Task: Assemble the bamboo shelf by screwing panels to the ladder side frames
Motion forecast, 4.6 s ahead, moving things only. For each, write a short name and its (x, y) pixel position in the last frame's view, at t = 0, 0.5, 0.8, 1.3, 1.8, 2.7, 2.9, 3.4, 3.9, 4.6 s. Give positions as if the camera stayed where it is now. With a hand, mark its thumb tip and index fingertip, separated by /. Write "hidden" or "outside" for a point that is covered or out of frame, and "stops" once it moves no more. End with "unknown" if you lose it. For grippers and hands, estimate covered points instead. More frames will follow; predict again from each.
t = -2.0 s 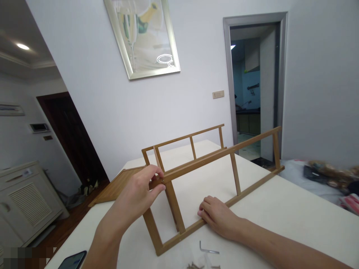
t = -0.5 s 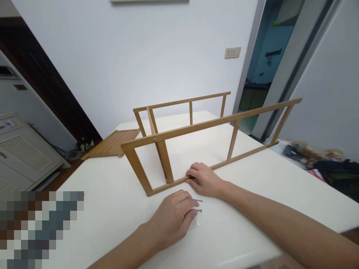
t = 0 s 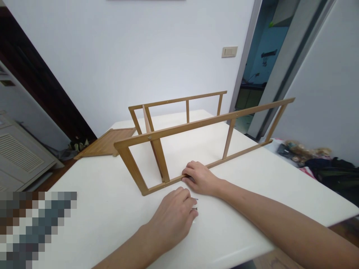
partly assembled bamboo shelf: (184, 129) (185, 129) (184, 129) (183, 134) (185, 144) (185, 151) stops
small metal screw: (195, 209) (176, 200) (165, 195) (164, 188) (162, 182) stops
left hand: (193, 208)/(196, 208) (183, 208)/(187, 213) (162, 203)/(169, 198) (161, 192)/(169, 191) (161, 187)/(167, 186) (159, 185)/(166, 183) stops
right hand: (184, 178)/(184, 178) (184, 177)/(184, 178) (184, 177)/(184, 178) (184, 175)/(183, 178) (184, 173)/(181, 175) stops

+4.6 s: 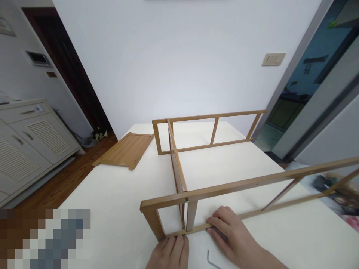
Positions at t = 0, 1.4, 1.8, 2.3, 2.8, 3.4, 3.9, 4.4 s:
partly assembled bamboo shelf: (213, 191) (212, 191) (212, 190) (213, 182) (214, 154) (211, 148) (209, 150) (209, 152)
small metal screw: (185, 235) (186, 233) hidden hidden hidden hidden (180, 193) (179, 193)
left hand: (181, 245)/(186, 237) (182, 245)/(186, 236) (181, 242)/(187, 237) (181, 238)/(186, 234) (176, 206)/(182, 205) (176, 194)/(178, 196) stops
right hand: (212, 226)/(206, 224) (212, 226)/(207, 226) (212, 225)/(206, 225) (209, 223)/(205, 221) (203, 198)/(200, 199) (202, 189)/(198, 189) (201, 189)/(199, 189) (200, 188)/(197, 186)

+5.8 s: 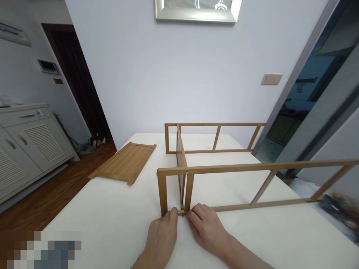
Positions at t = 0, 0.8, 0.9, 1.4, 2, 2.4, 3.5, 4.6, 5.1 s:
partly assembled bamboo shelf: (215, 169) (215, 169) (215, 170) (215, 170) (215, 170) (215, 169) (215, 167) (220, 177) (225, 179)
left hand: (170, 215)/(176, 216) (177, 214)/(179, 211) (177, 214)/(179, 211) (177, 213)/(179, 213) (178, 214)/(180, 211) (176, 214)/(180, 210) (179, 214)/(180, 204) (182, 233)/(184, 220) (187, 244)/(189, 231)
right hand: (192, 217)/(189, 220) (189, 213)/(192, 213) (189, 213)/(192, 214) (189, 213)/(192, 214) (189, 212)/(192, 214) (192, 214)/(190, 211) (186, 196)/(184, 199) (195, 217)/(192, 223) (202, 229)/(198, 233)

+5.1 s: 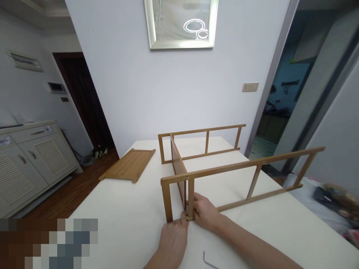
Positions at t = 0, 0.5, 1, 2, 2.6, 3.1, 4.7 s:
partly assembled bamboo shelf: (210, 170) (208, 169) (207, 168) (207, 171) (214, 179) (215, 183) (214, 182)
left hand: (181, 222)/(184, 214) (180, 223)/(183, 213) (179, 223)/(182, 214) (180, 201)/(181, 192) (190, 205)/(191, 208) (188, 204)/(194, 204) (188, 206)/(195, 204)
right hand: (193, 209)/(190, 213) (191, 210)/(189, 212) (192, 209)/(189, 212) (191, 223)/(190, 226) (201, 219)/(200, 219) stops

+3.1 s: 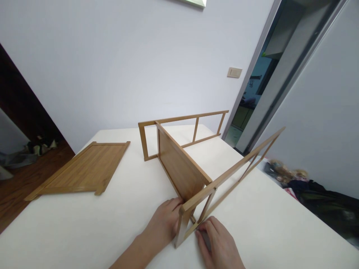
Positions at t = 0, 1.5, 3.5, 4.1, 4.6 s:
partly assembled bamboo shelf: (212, 182) (212, 180) (213, 176) (208, 172) (209, 174)

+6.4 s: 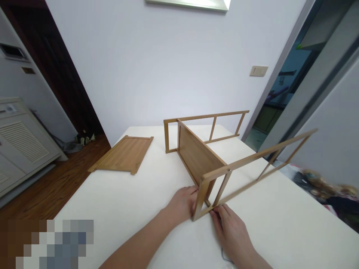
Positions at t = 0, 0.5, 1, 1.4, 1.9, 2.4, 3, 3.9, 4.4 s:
right hand: (213, 210)/(212, 213) (213, 210)/(213, 211) (214, 210)/(213, 213) (214, 210)/(213, 212) (216, 211)/(214, 212) (218, 212)/(213, 211) (218, 211)/(213, 212) (216, 213)/(214, 213) (228, 222)/(224, 226)

